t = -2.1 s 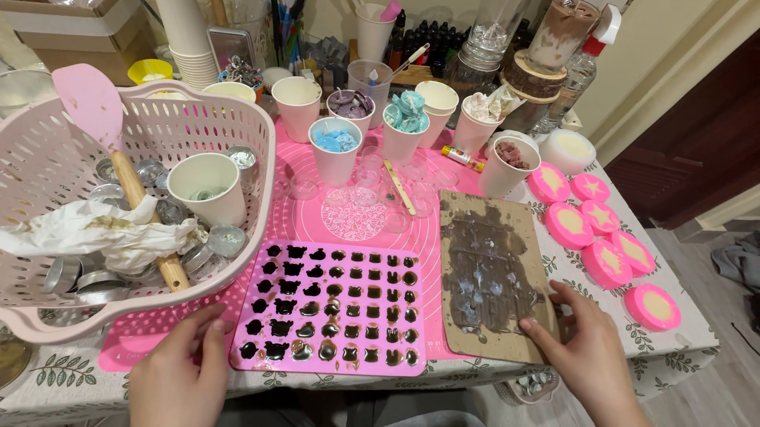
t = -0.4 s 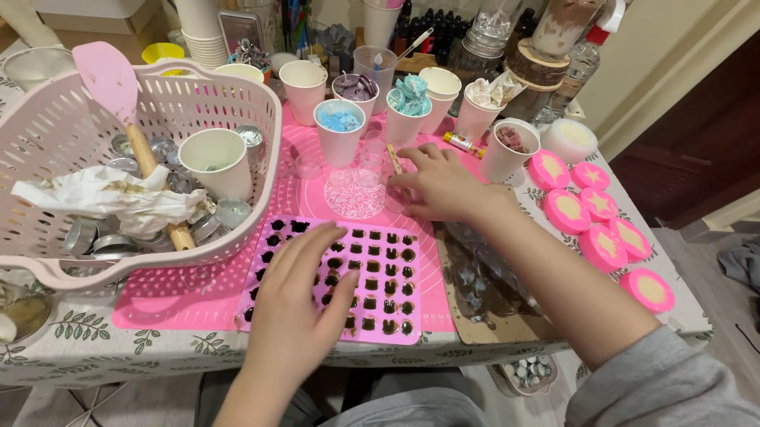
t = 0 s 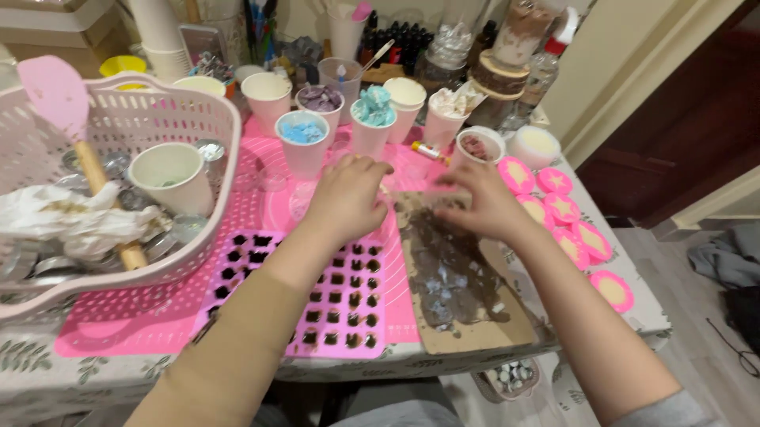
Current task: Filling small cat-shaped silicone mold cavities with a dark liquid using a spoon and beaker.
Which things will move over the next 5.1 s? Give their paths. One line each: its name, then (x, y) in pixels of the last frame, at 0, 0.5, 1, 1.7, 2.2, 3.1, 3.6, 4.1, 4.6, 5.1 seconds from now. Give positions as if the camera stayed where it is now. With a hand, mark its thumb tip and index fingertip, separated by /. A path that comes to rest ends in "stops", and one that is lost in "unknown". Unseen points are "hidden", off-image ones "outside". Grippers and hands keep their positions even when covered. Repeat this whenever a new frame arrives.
clear plastic tealight cup: (446, 204) (438, 215) (430, 211) stops
clear plastic tealight cup: hidden hidden hidden (415, 180) (457, 208) stops
clear plastic tealight cup: hidden hidden hidden hidden hidden hidden (479, 206) (485, 211) (491, 205) (494, 202)
left hand: (383, 196)/(388, 167) (392, 215)/(395, 192) (379, 210)/(385, 194) (399, 192)/(397, 194) (441, 221)/(441, 209) (355, 205)/(361, 195) (474, 207)/(479, 175) (372, 169)/(375, 148) (367, 198)/(353, 174) (363, 198)/(357, 175)
right hand: (438, 213)/(438, 178) (444, 232)/(447, 203) (461, 215)/(465, 193) (480, 199)/(482, 187) (488, 191)/(487, 181) (485, 195)/(483, 186) (473, 211)/(479, 181) (489, 200)/(489, 196) (485, 197)/(489, 188) (487, 196)/(489, 185)

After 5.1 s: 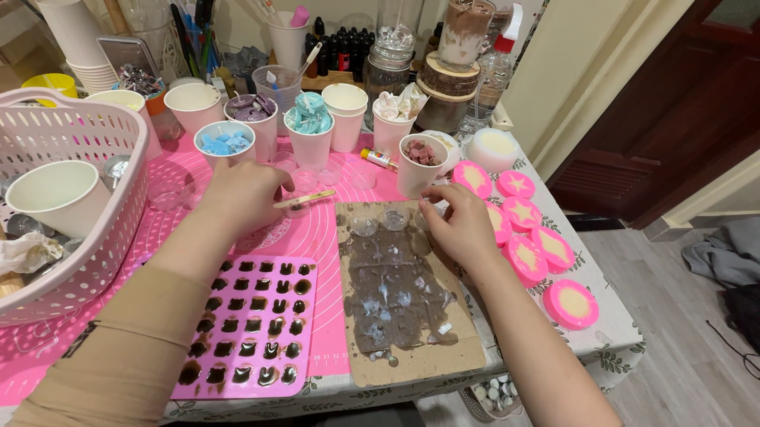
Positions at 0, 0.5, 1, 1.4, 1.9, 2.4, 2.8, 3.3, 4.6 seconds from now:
clear plastic tealight cup: hidden (327, 179) (340, 186) (371, 245) stops
clear plastic tealight cup: (360, 180) (360, 180) (360, 180) (360, 180) (368, 178) (376, 176) (383, 174) (401, 245) hidden
left hand: (292, 216)/(285, 191) (312, 192)/(302, 175) (332, 198)/(322, 171) (364, 266)/(367, 232) (375, 195)/(362, 166) (363, 187)/(364, 173) (388, 184)/(378, 161) (397, 265)/(395, 232) (436, 236)/(425, 209)
right hand: (422, 205)/(426, 193) (422, 205)/(426, 195) (422, 204)/(427, 194) (422, 203)/(426, 193) (422, 203)/(426, 193) (424, 203)/(426, 192) (427, 201)/(429, 189) (427, 200)/(428, 190) (482, 169)/(479, 157)

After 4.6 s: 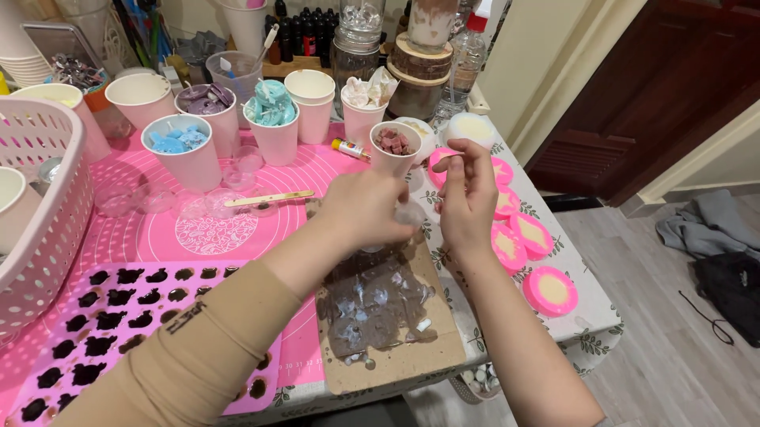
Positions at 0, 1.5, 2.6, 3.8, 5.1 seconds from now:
clear plastic tealight cup: (408, 216) (401, 236) stops
clear plastic tealight cup: hidden (211, 190) (345, 278) stops
clear plastic tealight cup: hidden hidden (255, 201) hidden (377, 276)
left hand: (409, 231)/(396, 203) (203, 219)/(197, 179) (263, 216)/(252, 190) (372, 296)/(372, 263) (268, 250)/(236, 232)
right hand: (454, 158)/(451, 145) (398, 197)/(401, 185) stops

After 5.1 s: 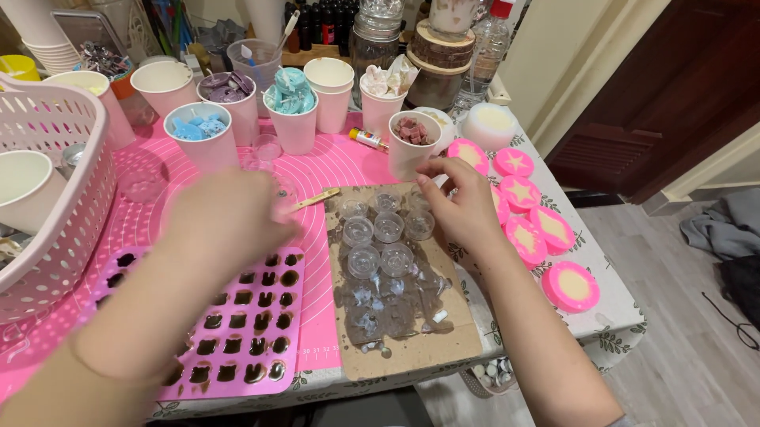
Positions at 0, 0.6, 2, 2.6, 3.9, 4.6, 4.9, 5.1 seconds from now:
pink silicone mold with cat-shaped cavities: (196, 320) (196, 320) (162, 331) (164, 321) (183, 284) (187, 266) (192, 261) (191, 258)
clear plastic tealight cup: (283, 206) hidden (398, 268) stops
left hand: (292, 233)/(261, 214) (425, 272)/(425, 259) (139, 400)/(11, 350) (146, 390)/(26, 345) (169, 349)/(99, 321) (176, 324)/(113, 299) (180, 316)/(116, 293) (181, 314)/(118, 292)
right hand: (420, 181)/(424, 169) (436, 166)/(438, 152) (248, 404)/(303, 296) (252, 385)/(300, 288) (272, 337)/(314, 258) (276, 315)/(316, 245) (276, 309)/(317, 240) (276, 306)/(315, 237)

